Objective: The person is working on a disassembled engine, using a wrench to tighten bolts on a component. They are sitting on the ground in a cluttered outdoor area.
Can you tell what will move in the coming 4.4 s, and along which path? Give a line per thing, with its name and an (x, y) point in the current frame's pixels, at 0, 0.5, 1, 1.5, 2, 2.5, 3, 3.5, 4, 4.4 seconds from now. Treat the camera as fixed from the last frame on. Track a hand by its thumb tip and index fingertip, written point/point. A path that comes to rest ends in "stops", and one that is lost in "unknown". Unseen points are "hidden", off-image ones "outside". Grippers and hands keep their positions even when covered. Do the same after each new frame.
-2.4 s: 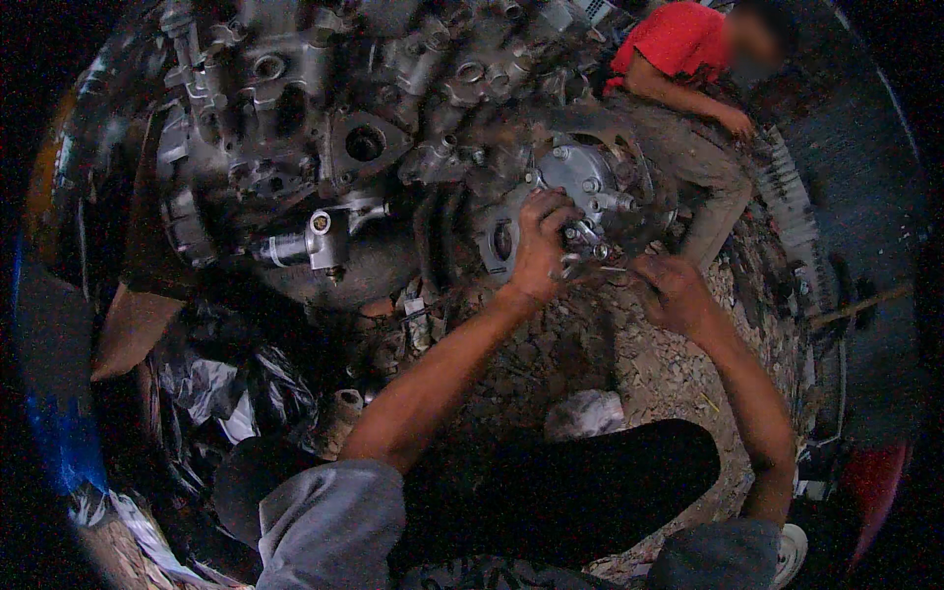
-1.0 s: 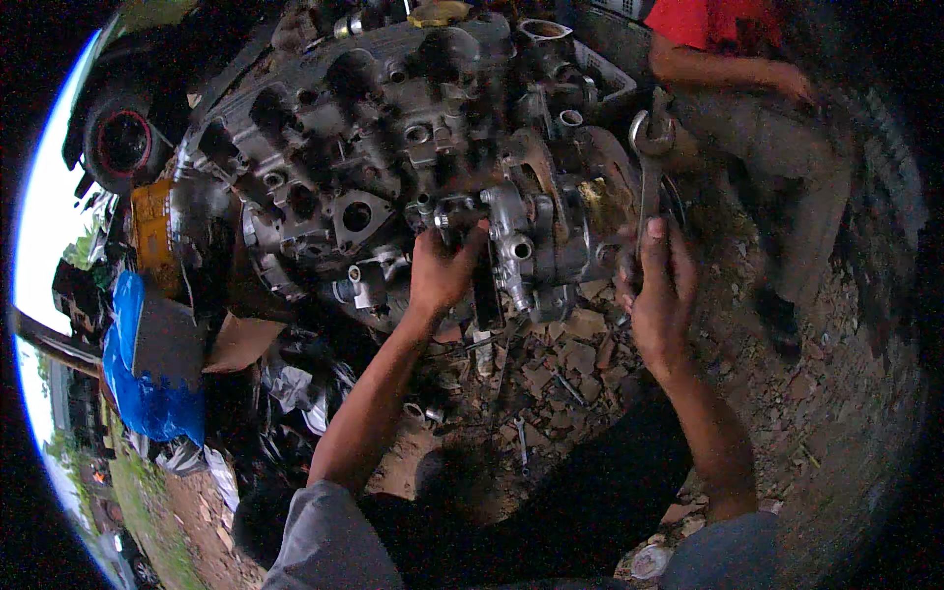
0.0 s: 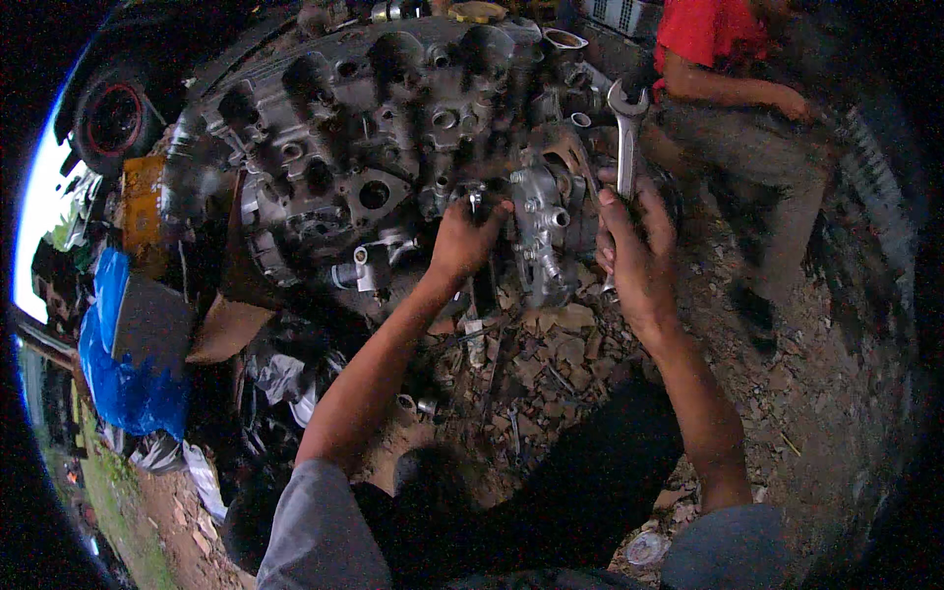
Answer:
large silver open-end wrench: (624, 174) (621, 231) (595, 383) (583, 399) (575, 410) hidden hidden hidden hidden hidden
small brass threaded fitting: hidden hidden hidden hidden hidden hidden hidden (522, 313) (467, 301) (484, 316)
left hand: (509, 207)/(498, 210) (465, 210)/(481, 228) (415, 199)/(459, 211) (378, 214)/(410, 232) (467, 332)/(467, 321) (471, 363)/(462, 354) (470, 369)/(461, 360) (527, 303)/(537, 301) (439, 307)/(462, 282) (456, 318)/(456, 305)
right hand: (605, 194)/(599, 186) (607, 266)/(621, 258) (603, 393)/(617, 379) (550, 384)/(555, 377) (589, 422)/(591, 416) (556, 414)/(557, 410) (553, 412)/(555, 408) (526, 333)/(535, 311) (484, 323)/(495, 288) (517, 335)/(512, 313)

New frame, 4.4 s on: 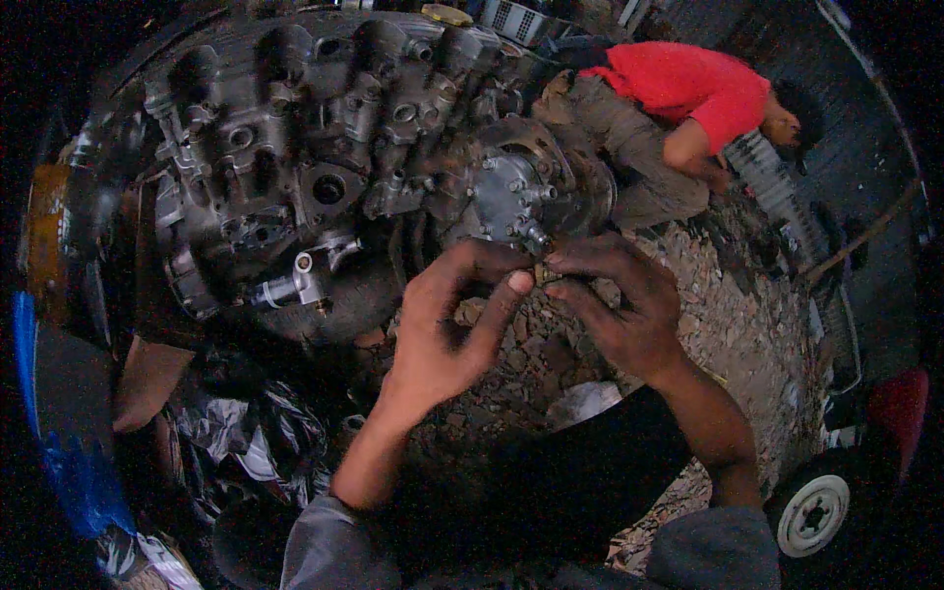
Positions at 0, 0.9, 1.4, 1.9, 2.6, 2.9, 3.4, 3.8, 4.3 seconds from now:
small brass threaded fitting: (538, 273) (535, 302) (543, 283) (542, 285) (499, 246) (513, 227) (527, 249) (537, 266) (534, 261)
left hand: (519, 278)/(511, 268) (513, 277)/(523, 315) (517, 279)/(525, 270) (516, 276)/(520, 258) (497, 249)/(489, 243) (512, 237)/(502, 220) (523, 260)/(509, 233) (527, 282)/(519, 261) (521, 294)/(523, 267)
right hand: (559, 288)/(567, 264) (546, 315)/(554, 292) (562, 299)/(585, 254) (557, 304)/(581, 246) (570, 223)/(575, 185) (555, 221)/(561, 193) (547, 262)/(543, 237) (551, 276)/(553, 258) (547, 262)/(544, 253)

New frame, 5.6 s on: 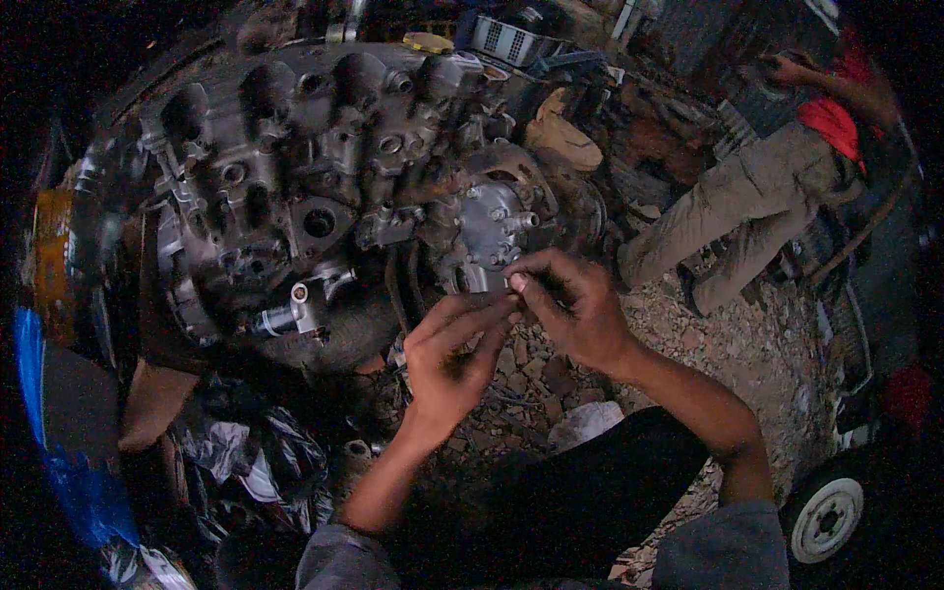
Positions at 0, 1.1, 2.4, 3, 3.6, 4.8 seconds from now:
small brass threaded fitting: (515, 292) (499, 294) (496, 231) stops
left hand: (503, 326)/(507, 307) (490, 305)/(487, 292) (492, 244)/(485, 235) (496, 244)/(482, 218) (497, 242)/(483, 224) (502, 236)/(489, 234)
right hand: (522, 282)/(520, 271) (508, 289)/(514, 277) (533, 249)/(547, 222) (535, 249)/(549, 222) (529, 251)/(547, 221) (525, 247)/(542, 220)

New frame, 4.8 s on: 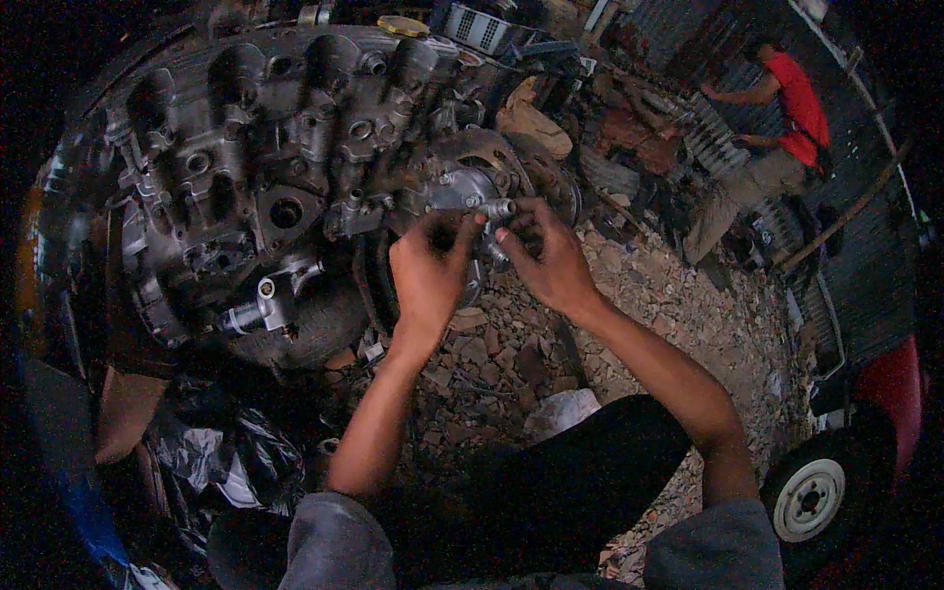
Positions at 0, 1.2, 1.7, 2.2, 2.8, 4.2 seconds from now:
left hand: (477, 224)/(462, 222) (477, 221)/(459, 203) (479, 230)/(455, 222) (486, 228)/(457, 218) (467, 219)/(449, 226) (467, 222)/(450, 222)

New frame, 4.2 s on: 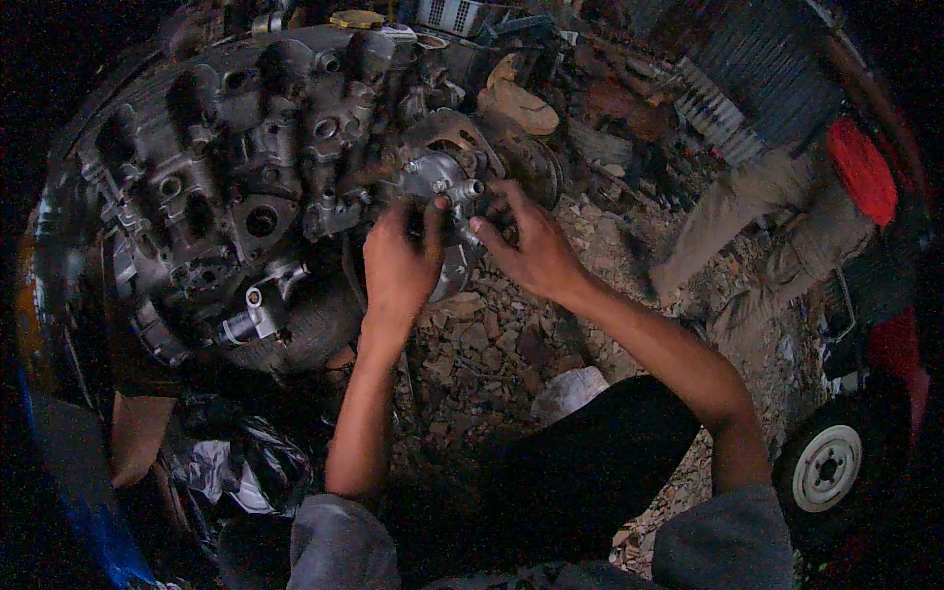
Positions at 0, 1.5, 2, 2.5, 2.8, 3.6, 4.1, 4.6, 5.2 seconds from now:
left hand: (438, 209)/(423, 210) (429, 205)/(414, 220) (419, 223)/(416, 203) (447, 205)/(423, 222) (422, 221)/(416, 199) (426, 203)/(427, 185) (446, 209)/(435, 195) (430, 212)/(419, 193) (438, 215)/(428, 199)
right hand: (480, 224)/(495, 190) (463, 223)/(478, 181) (458, 230)/(475, 180) (467, 225)/(481, 182) (464, 230)/(479, 181) (503, 364)/(490, 350) (511, 409)/(510, 399) (499, 387)/(502, 366) (493, 393)/(494, 372)

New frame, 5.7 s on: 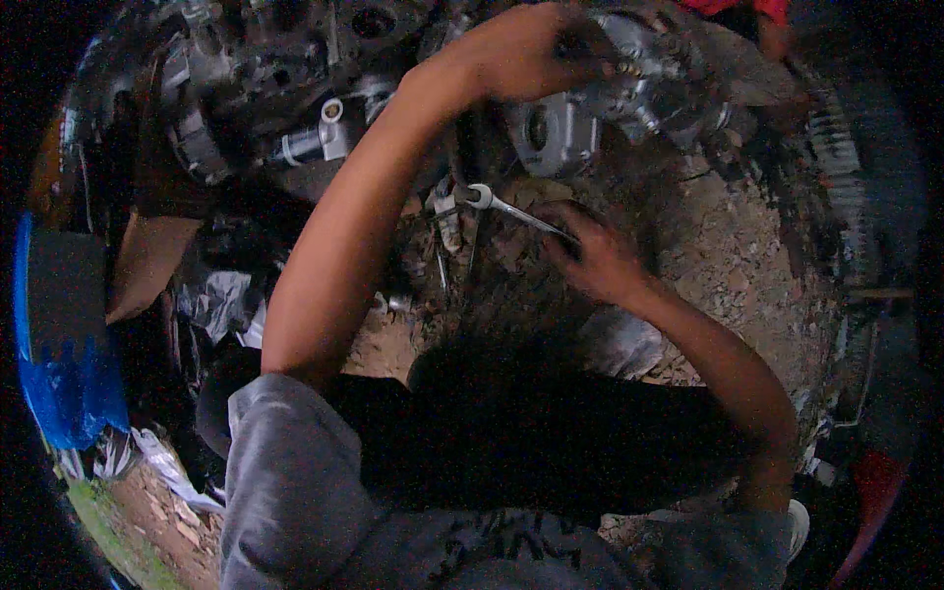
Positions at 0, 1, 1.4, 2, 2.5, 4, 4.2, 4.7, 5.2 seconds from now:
large silver open-end wrench: (531, 220) (712, 84) (692, 118) (617, 141) (671, 160) (625, 157) (673, 147) (703, 81) (693, 125)
left hand: (592, 72)/(597, 49) (603, 81)/(607, 75) (610, 94)/(613, 86) (604, 101)/(603, 77) (610, 114)/(608, 83) (612, 84)/(621, 67) (607, 78)/(607, 65) (609, 86)/(601, 73) (610, 92)/(609, 75)
right hand: (550, 242)/(547, 203) (750, 110)/(743, 81) (728, 161)/(723, 131) (587, 169)/(625, 152) (676, 190)/(689, 171) (606, 176)/(628, 170) (677, 181)/(694, 172) (741, 92)/(750, 76) (703, 150)/(714, 141)

